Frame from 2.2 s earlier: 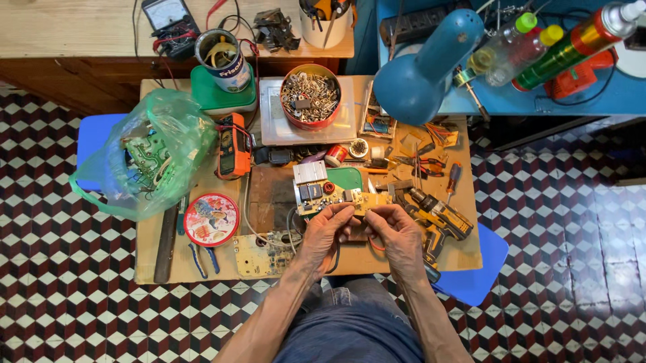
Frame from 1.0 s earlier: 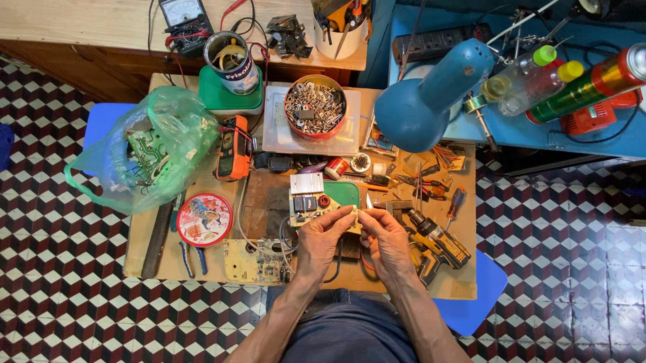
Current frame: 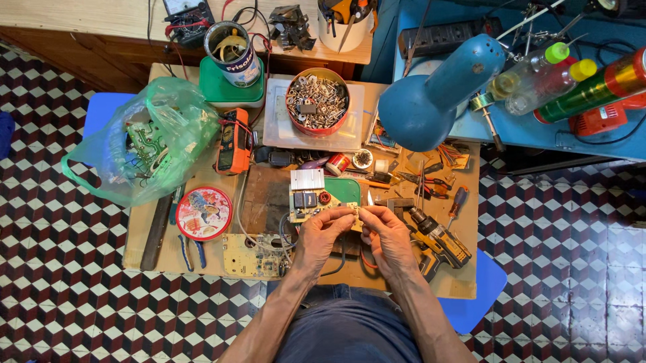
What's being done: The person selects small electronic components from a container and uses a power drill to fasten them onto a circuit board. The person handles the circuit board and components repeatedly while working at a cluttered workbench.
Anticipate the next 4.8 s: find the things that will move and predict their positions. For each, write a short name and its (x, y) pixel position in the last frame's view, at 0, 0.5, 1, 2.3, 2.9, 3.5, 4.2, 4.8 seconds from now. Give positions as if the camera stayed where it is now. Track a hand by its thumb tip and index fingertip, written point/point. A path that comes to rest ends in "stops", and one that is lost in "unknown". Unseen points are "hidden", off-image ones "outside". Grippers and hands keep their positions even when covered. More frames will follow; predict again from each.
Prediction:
left hand: (349, 218)/(354, 213) (346, 215)/(347, 202) (346, 215)/(349, 209) (349, 219)/(350, 200) (346, 215)/(347, 209) (344, 213)/(347, 212) stops

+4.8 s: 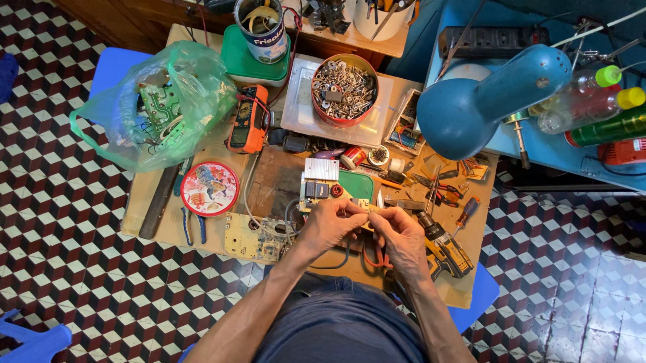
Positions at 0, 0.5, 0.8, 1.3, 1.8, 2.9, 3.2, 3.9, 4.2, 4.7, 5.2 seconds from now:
yellow and black cordless drill: (449, 250) (449, 250) (449, 250) (449, 250) (449, 250) (449, 250) (449, 250) (449, 250) (451, 251) (538, 309) (452, 248)
small electronic component: (368, 214) (367, 218) (370, 221) (370, 230) (369, 225) (358, 218) hidden hidden hidden hidden hidden
left hand: (364, 217)/(363, 215) (363, 222)/(362, 220) (368, 225)/(365, 223) (367, 231)/(367, 238) (366, 227)/(363, 225) (351, 217)/(350, 214) (352, 209)/(350, 206) (360, 205)/(360, 199) stops
right hand: (374, 218)/(372, 218) (372, 220)/(371, 223) (376, 218)/(375, 226) (379, 231)/(370, 226) (374, 220)/(372, 229) (370, 228)/(367, 228) (361, 247)/(360, 247) (432, 272)/(446, 281) (419, 264)/(426, 264) (482, 308)/(491, 301) (422, 265)/(429, 256)

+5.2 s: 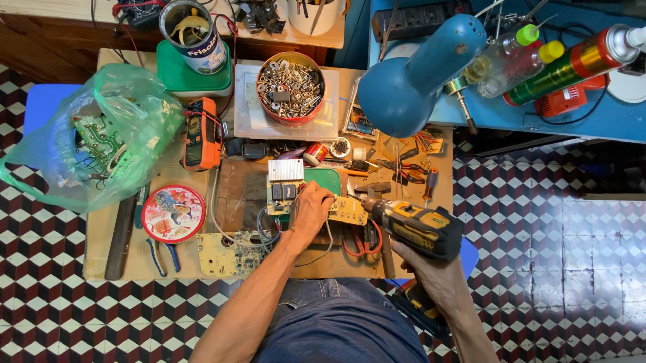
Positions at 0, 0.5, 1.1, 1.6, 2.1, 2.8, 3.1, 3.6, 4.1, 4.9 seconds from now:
yellow and black cordless drill: (419, 226) (401, 222) (398, 220) (397, 220) (389, 214) (384, 188) stops
right hand: (396, 247)/(402, 237) (381, 245)/(390, 231) (377, 243)/(386, 229) (376, 242)/(385, 230) (372, 240)/(382, 224) (369, 215)/(380, 207) (368, 220)/(379, 210) (367, 221)/(374, 203) (367, 214)/(374, 207) (369, 220)/(376, 202)

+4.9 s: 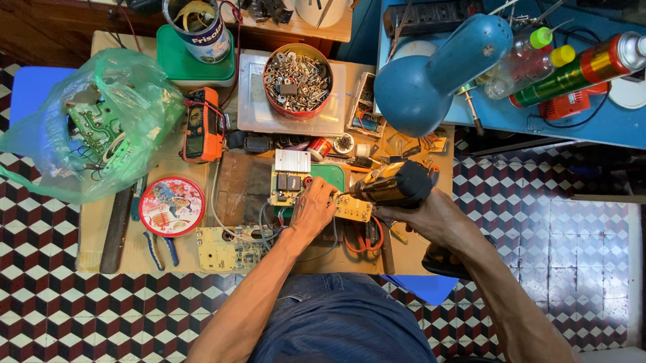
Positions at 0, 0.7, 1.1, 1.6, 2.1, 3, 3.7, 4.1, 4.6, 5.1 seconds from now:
yellow and black cordless drill: (394, 185) (394, 180) (376, 161) (376, 159) (377, 157) (371, 160) (370, 157) (374, 158) (373, 168) (374, 169)
circuit board with silver heatsink: (294, 182) (285, 184) (280, 181) stops
left hand: (333, 203)/(334, 192) (325, 203)/(327, 187) (318, 185)/(321, 170) (317, 187)/(322, 175) stops
right hand: (377, 215)/(383, 198) (381, 209)/(384, 192) (367, 189)/(369, 174) (364, 186)/(366, 169) (364, 187)/(367, 172) (370, 191)/(363, 172) (366, 187)/(365, 171) (365, 188)/(361, 167) (367, 195)/(365, 177) (366, 197)/(360, 174)

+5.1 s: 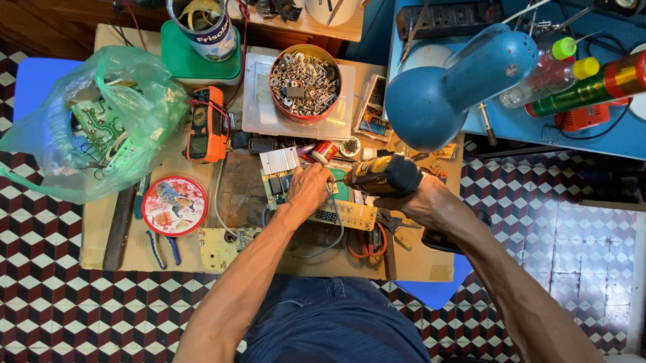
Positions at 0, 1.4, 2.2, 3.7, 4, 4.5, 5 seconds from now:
yellow and black cordless drill: (385, 176) (392, 172) (425, 211) (417, 328) (415, 326) (424, 285) (436, 272)
circuit board with silver heatsink: (286, 178) (287, 178) (288, 178) (295, 193) stops
left hand: (324, 193)/(331, 179) (326, 193)/(330, 177) (330, 193)/(331, 171) (290, 273)/(288, 256) (314, 280)/(312, 262) (326, 259)/(311, 231) (333, 261)/(316, 232)
right hand: (375, 206)/(370, 181) (378, 200)/(382, 183) (402, 233)/(407, 233) (391, 337)/(395, 332) (388, 333)/(393, 329) (403, 297)/(402, 283) (414, 286)/(417, 283)

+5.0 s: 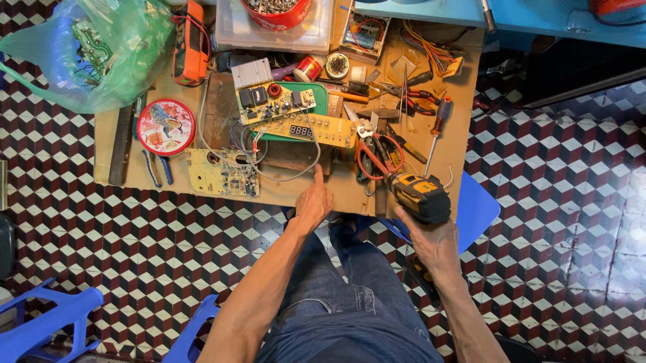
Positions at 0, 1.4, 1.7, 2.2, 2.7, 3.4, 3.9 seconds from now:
yellow and black cordless drill: (420, 197) (402, 198) (447, 183) (426, 137) (406, 125) stops
long yellow display circuit board: (307, 128) (307, 128) (307, 128) (307, 128) (298, 125) (307, 110) (309, 106)
left hand: (330, 195)/(314, 163) (236, 129)/(238, 133) (246, 114)/(228, 113) (258, 120)/(252, 121) (261, 118)/(256, 110) (295, 102)/(308, 109) (303, 114)/(308, 111)
right hand: (402, 219)/(408, 217) (387, 223)/(396, 211) (430, 190)/(434, 178) (417, 149)/(411, 149) (326, 121)/(338, 123) (309, 121)/(310, 116) (312, 124)/(312, 120)

